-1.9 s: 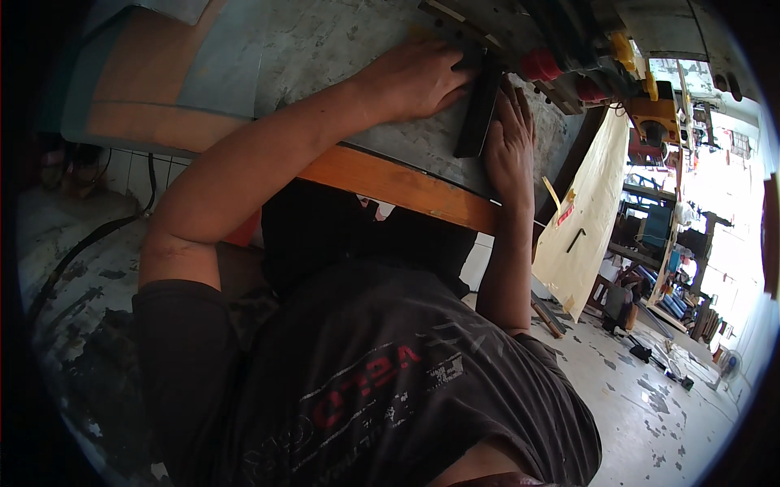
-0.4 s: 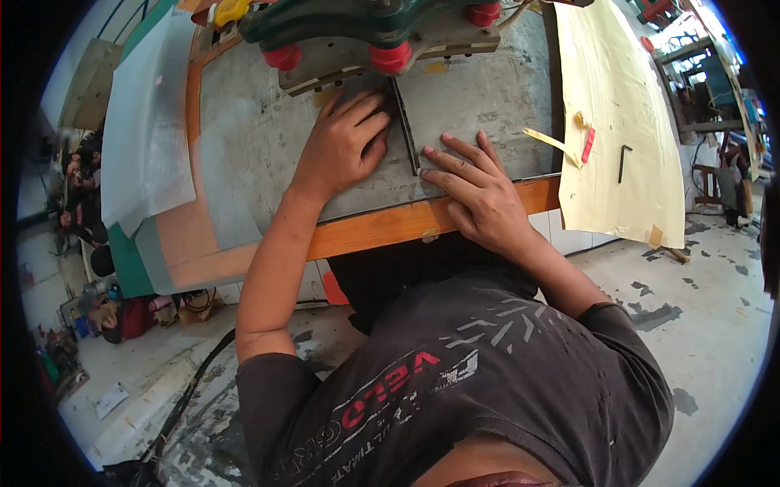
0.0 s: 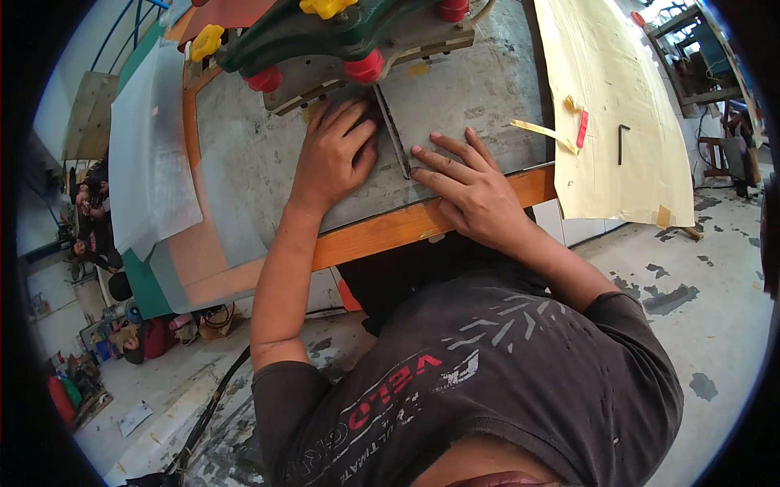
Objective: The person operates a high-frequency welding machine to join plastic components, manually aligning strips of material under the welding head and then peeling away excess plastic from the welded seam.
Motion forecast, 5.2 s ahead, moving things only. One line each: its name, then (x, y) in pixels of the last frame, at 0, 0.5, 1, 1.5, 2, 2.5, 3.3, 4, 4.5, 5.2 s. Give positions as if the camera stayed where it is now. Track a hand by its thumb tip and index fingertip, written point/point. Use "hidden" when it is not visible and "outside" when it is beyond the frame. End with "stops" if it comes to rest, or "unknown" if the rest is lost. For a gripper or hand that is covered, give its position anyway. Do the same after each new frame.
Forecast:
left hand: (371, 145)/(371, 126) (370, 143)/(370, 125) (370, 141)/(370, 118) (371, 144)/(375, 123) (377, 144)/(381, 123) (378, 145)/(383, 124) (385, 147)/(389, 114) (385, 132)/(379, 97) (384, 132)/(379, 99) (382, 124)/(373, 86)
right hand: (438, 200)/(421, 174) (436, 201)/(420, 174) (441, 186)/(420, 155) (434, 155)/(407, 126) (442, 152)/(409, 124) (438, 136)/(410, 101) (431, 117)/(403, 85) (460, 179)/(430, 161) (460, 183)/(428, 164) (452, 187)/(421, 160)

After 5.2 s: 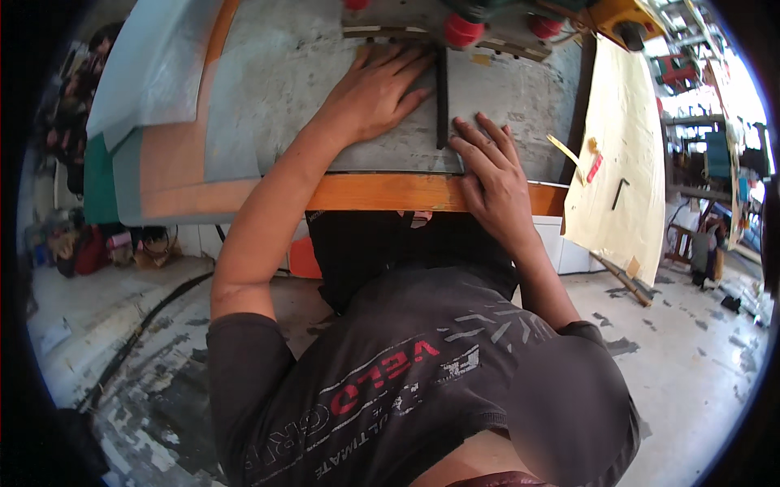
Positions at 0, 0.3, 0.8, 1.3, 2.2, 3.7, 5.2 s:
left hand: (425, 92)/(432, 55) (410, 97)/(422, 72) (406, 98)/(414, 84) (392, 115)/(410, 106) (393, 116)/(410, 106) (387, 121)/(398, 105) (410, 180)/(420, 159)
right hand: (470, 173)/(453, 137) (456, 175)/(452, 135) (448, 167)/(447, 124) (453, 161)/(448, 119) (453, 161)/(447, 117) (429, 164)/(433, 120) (437, 192)/(435, 143)

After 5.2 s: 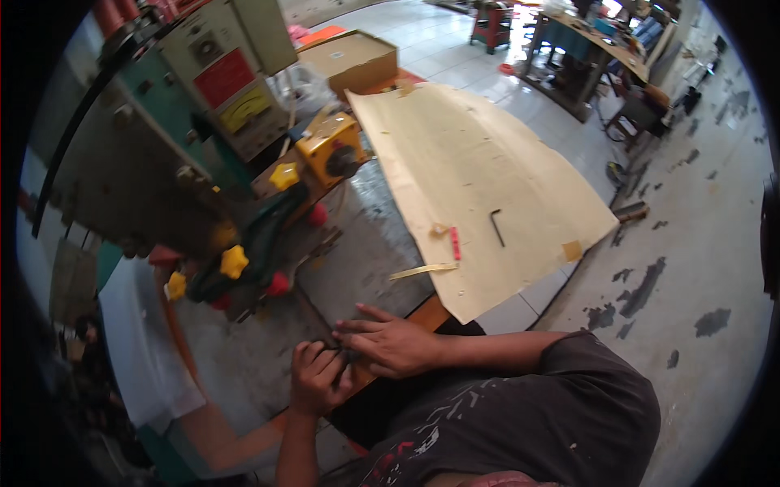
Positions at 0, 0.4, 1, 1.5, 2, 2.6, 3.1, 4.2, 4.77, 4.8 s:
translucent plastic sheet: (232, 414) (232, 414) (232, 414) (234, 449) (266, 445) (287, 448) (341, 421) (388, 412) (159, 377) (154, 367)
left hand: (347, 372)/(342, 356) (323, 359)/(317, 349) (303, 350)/(299, 350) (183, 435)/(199, 421) (184, 427)/(201, 415) (181, 437)/(194, 421) (291, 423)/(270, 402) (280, 460)/(269, 457) (88, 394)/(93, 398) (82, 385)/(88, 390)
right hand: (372, 365)/(341, 339) (370, 367)/(346, 346) (378, 346)/(358, 337) (371, 340)/(356, 331) (357, 434)/(332, 418) (329, 451)/(321, 444) (405, 401)/(410, 386) (452, 379)/(446, 368) (396, 344)/(397, 340) (397, 343)/(398, 339)

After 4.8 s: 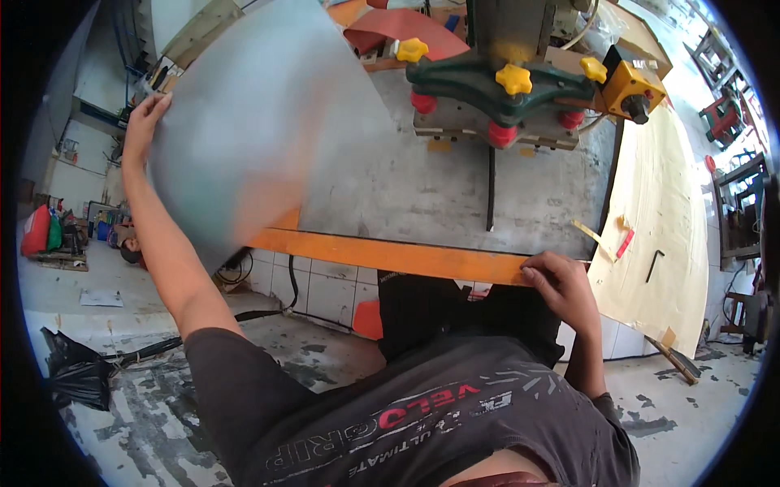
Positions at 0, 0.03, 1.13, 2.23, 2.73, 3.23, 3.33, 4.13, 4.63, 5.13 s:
translucent plastic sheet: (262, 128) (263, 118) (268, 105) stops
narrow yellowish tape strip: (595, 237) (595, 237) (595, 237) (595, 237) (595, 237) (595, 237) (595, 237) (531, 227) (494, 251) (455, 261)
left hand: (170, 99)/(171, 106) (170, 90)/(172, 98) (198, 134)/(195, 126) (475, 167)/(483, 137) (473, 164)/(478, 133) (464, 167)/(472, 137) (464, 171)/(472, 139) (550, 241)/(553, 242) (484, 200)/(500, 213) (381, 196)/(408, 206)
right hand: (529, 271)/(530, 269) (529, 271)/(530, 269) (493, 259)/(493, 221) (496, 210)/(500, 177) (494, 211)/(494, 174) (527, 250)/(535, 225) (593, 243)/(601, 222) (539, 261)/(538, 271) (512, 283)/(514, 288) (497, 301)/(505, 295)

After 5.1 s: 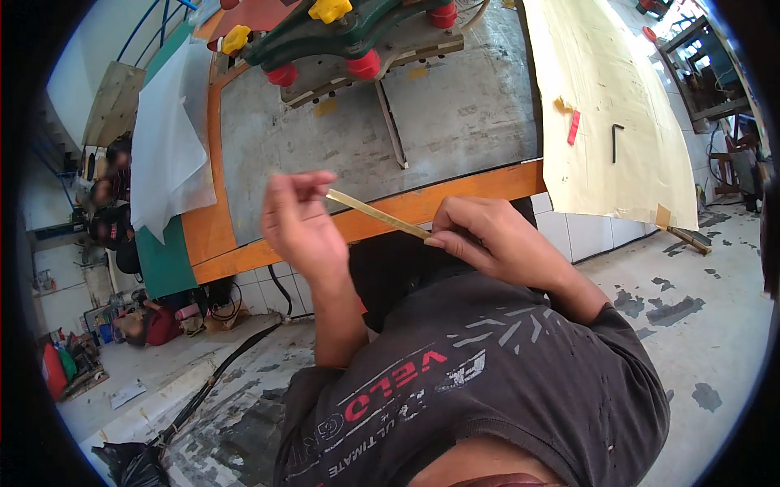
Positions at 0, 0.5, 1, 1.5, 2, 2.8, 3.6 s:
narrow yellowish tape strip: (378, 214) (417, 237) (385, 192) (374, 212) (370, 217) (388, 198) (352, 138)
left hand: (273, 184)/(303, 181) (411, 230)/(419, 225) (396, 204)/(390, 209) (339, 181)/(344, 183) (280, 176)/(289, 182) (363, 169)/(373, 183) (348, 119)/(337, 105)
right hand: (436, 241)/(445, 230) (449, 215)/(446, 202) (410, 225)/(417, 221) (401, 247)/(414, 252) (403, 253)/(419, 259) (409, 231)/(422, 244) (430, 162)/(415, 136)

